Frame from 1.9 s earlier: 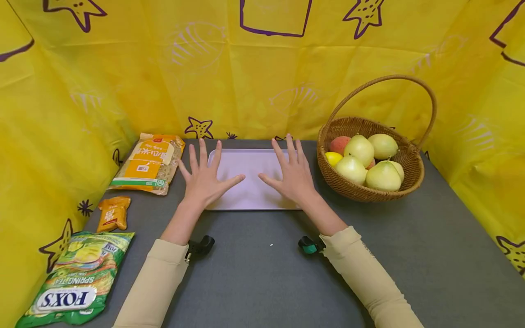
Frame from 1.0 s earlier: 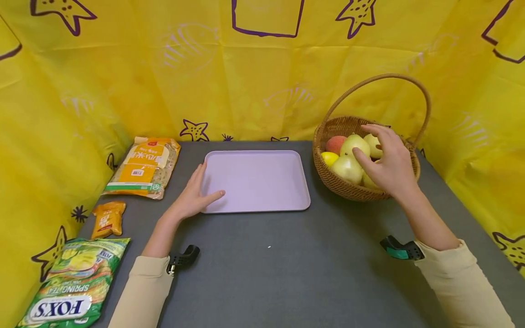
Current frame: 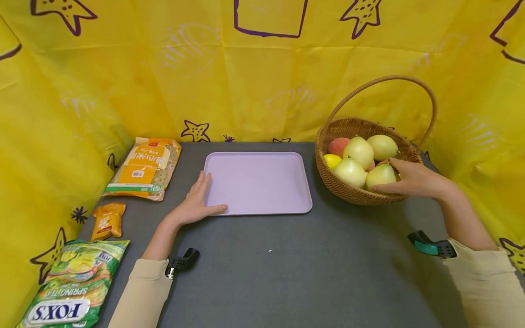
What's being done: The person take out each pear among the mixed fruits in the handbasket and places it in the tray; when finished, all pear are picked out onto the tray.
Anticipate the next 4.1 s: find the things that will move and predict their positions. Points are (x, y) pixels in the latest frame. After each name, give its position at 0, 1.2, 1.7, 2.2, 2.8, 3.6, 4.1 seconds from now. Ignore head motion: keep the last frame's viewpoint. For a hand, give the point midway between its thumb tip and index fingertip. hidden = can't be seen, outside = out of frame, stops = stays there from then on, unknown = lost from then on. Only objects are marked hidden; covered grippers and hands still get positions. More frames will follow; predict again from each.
pale green pear: (381, 179) (383, 166) (363, 151) (324, 143) (281, 152) (244, 161) (231, 159)
right hand: (378, 183) (383, 161) (363, 143) (324, 136) (277, 148) (238, 157) (227, 156)

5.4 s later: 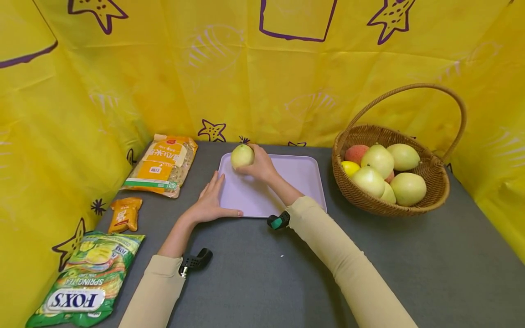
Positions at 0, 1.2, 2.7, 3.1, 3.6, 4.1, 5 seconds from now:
right hand: (239, 156) (251, 157) (328, 171) (358, 161) (361, 172) (365, 181) (366, 183)

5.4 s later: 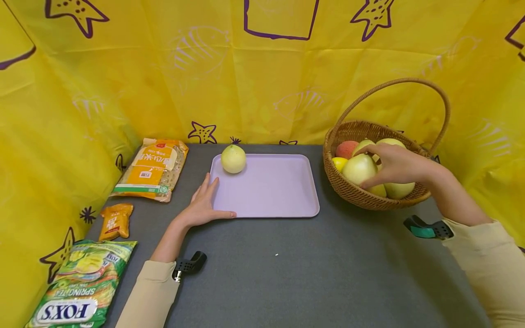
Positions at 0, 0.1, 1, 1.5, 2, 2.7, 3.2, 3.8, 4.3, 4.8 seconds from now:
pale green pear: (360, 170) (360, 169) (352, 154) (332, 144) (314, 146) (287, 153) (277, 160) (267, 161) (263, 161) (262, 161)
right hand: (356, 174) (357, 171) (354, 146) (333, 139) (313, 142) (285, 151) (274, 157) (263, 158) (258, 158) (259, 158)

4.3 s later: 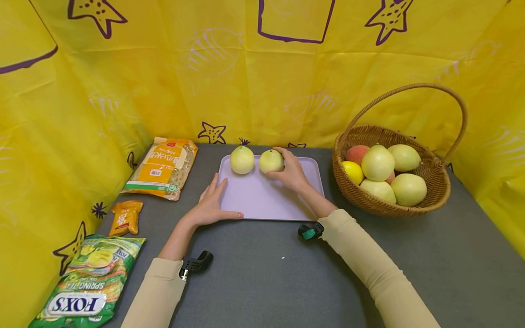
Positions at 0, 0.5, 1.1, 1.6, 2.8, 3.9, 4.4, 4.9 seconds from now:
right hand: (267, 160) (267, 160) (269, 159) (270, 160) (281, 161) (331, 161) (364, 148) (377, 146)

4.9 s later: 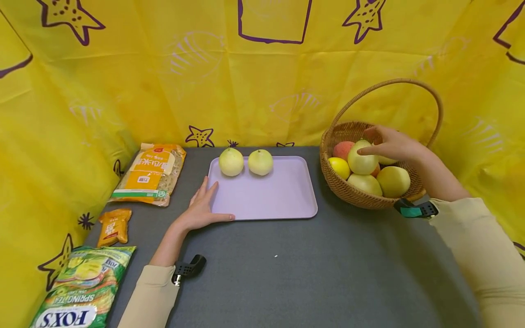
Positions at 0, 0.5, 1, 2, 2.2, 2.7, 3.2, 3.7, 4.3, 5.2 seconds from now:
pale green pear: (363, 159) (362, 157) (362, 158) (360, 153) (358, 152) (346, 148) (325, 151) (307, 157) (293, 163) (290, 163)
right hand: (360, 141) (356, 152) (356, 154) (358, 146) (357, 144) (345, 143) (322, 147) (302, 155) (288, 161) (285, 160)

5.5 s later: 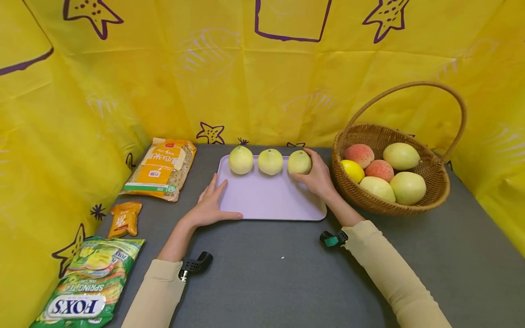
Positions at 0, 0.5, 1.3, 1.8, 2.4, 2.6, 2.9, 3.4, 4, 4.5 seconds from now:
right hand: (296, 161) (297, 160) (301, 162) (301, 168) (311, 177) (322, 176) (340, 170) (361, 168) (368, 186) (370, 188)

